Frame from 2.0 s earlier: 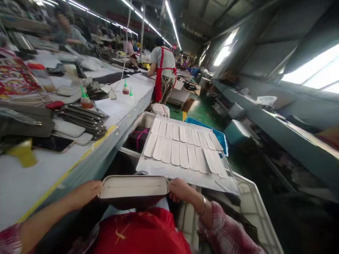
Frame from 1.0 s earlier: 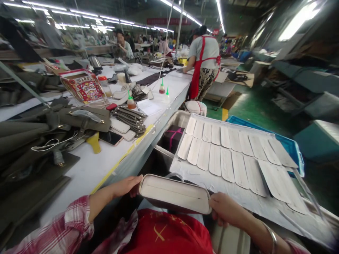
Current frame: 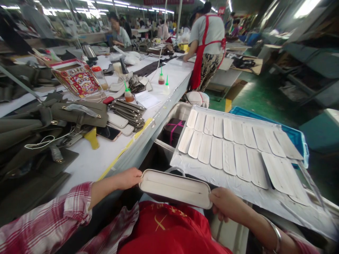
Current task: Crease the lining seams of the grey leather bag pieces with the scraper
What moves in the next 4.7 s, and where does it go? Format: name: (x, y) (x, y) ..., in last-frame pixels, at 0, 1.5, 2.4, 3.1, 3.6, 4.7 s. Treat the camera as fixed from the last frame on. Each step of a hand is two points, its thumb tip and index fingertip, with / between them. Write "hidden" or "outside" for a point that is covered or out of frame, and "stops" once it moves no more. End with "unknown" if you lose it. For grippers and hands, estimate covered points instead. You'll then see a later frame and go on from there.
grey leather bag with cream lining: (175, 189) (176, 189) (177, 189) (176, 191) (168, 188) (168, 188)
left hand: (143, 181)/(136, 183) (144, 181)/(138, 183) (146, 175)/(144, 183) (156, 185)/(148, 188) (192, 216)/(200, 202) (198, 222)/(201, 201)
right hand: (210, 198)/(212, 207) (211, 198)/(216, 210) (211, 197)/(215, 208) (214, 201)/(218, 213) (214, 201)/(218, 209) (207, 195)/(215, 206)

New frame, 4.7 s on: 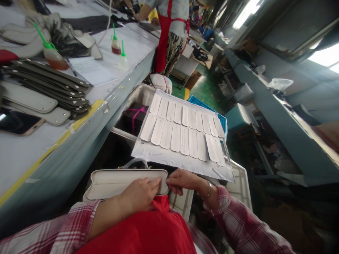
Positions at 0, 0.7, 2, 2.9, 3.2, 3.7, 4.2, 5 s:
grey leather bag with cream lining: (126, 183) (131, 189) (129, 198) (130, 189) (137, 188) stops
left hand: (156, 208)/(160, 187) (79, 184)/(79, 184) (93, 191)/(99, 182) (115, 173)/(118, 154) (151, 174)/(156, 176) (150, 174)/(155, 173) (152, 176)/(154, 177) (145, 181)/(157, 175)
right hand: (166, 181)/(172, 189) (163, 182)/(170, 190) (166, 192)/(171, 201) (172, 180)/(168, 171) (167, 175)/(164, 178) (166, 172)/(162, 175) (165, 174)/(160, 176) (167, 183)/(162, 181)

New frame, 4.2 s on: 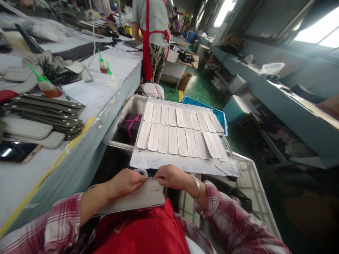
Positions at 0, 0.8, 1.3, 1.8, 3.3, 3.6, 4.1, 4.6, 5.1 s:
grey leather bag with cream lining: (131, 198) (130, 199) (130, 197) (129, 195) (120, 197) (118, 197) (114, 197) (119, 196) (125, 194)
left hand: (145, 183)/(148, 184) (140, 189)/(151, 182) (141, 185)/(150, 180) (141, 186)/(149, 181) (111, 191)/(121, 186) (100, 190)/(111, 187) (93, 191)/(104, 187) (87, 194)/(100, 188) (89, 193)/(103, 188)
right hand: (158, 179)/(154, 182) (159, 188)/(155, 186) (154, 182)/(154, 179) (153, 181)/(155, 179) (121, 185)/(128, 180) (117, 185)/(125, 180) (103, 187)/(111, 182) (100, 187)/(106, 182) (142, 182)/(146, 177)

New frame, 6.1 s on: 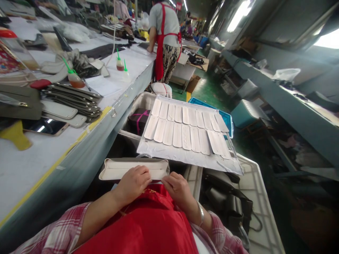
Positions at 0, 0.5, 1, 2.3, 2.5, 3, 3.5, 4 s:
left hand: (151, 179)/(150, 182) (152, 176)/(149, 179) (151, 176)/(150, 179) (151, 177)/(149, 177) (151, 177)/(153, 173) (153, 178)/(151, 181) (153, 175)/(151, 178) (154, 175)/(152, 177)
right hand: (164, 181)/(164, 185) (164, 179)/(166, 185) (163, 181)/(164, 185) (161, 175)/(155, 185) (160, 175)/(156, 187) (164, 181)/(163, 182) (164, 178)/(164, 182) (164, 177)/(171, 178)

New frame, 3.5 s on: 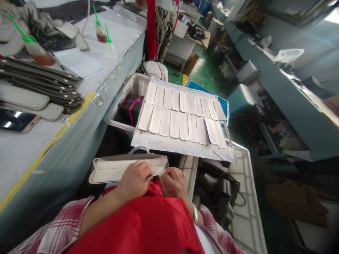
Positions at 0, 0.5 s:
right hand: (163, 177)/(164, 181) (163, 176)/(171, 176)

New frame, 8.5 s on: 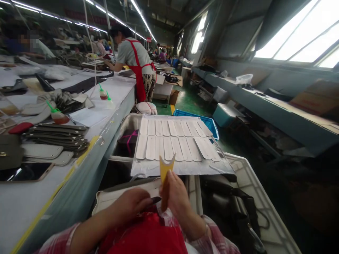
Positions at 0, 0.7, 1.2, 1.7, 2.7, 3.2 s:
grey leather bag with cream lining: (127, 197) (124, 212) (123, 214) (123, 219) (121, 221) (120, 222)
left hand: (152, 195)/(150, 199) (154, 176)/(161, 176) (153, 182)/(163, 177) (153, 169)/(156, 184) (155, 175)/(161, 180) (156, 175)/(160, 182)
right hand: (164, 173)/(159, 179) (161, 169)/(165, 176) (157, 167)/(162, 174) (156, 169)/(161, 175) (154, 171)/(160, 177) (154, 173)/(159, 177)

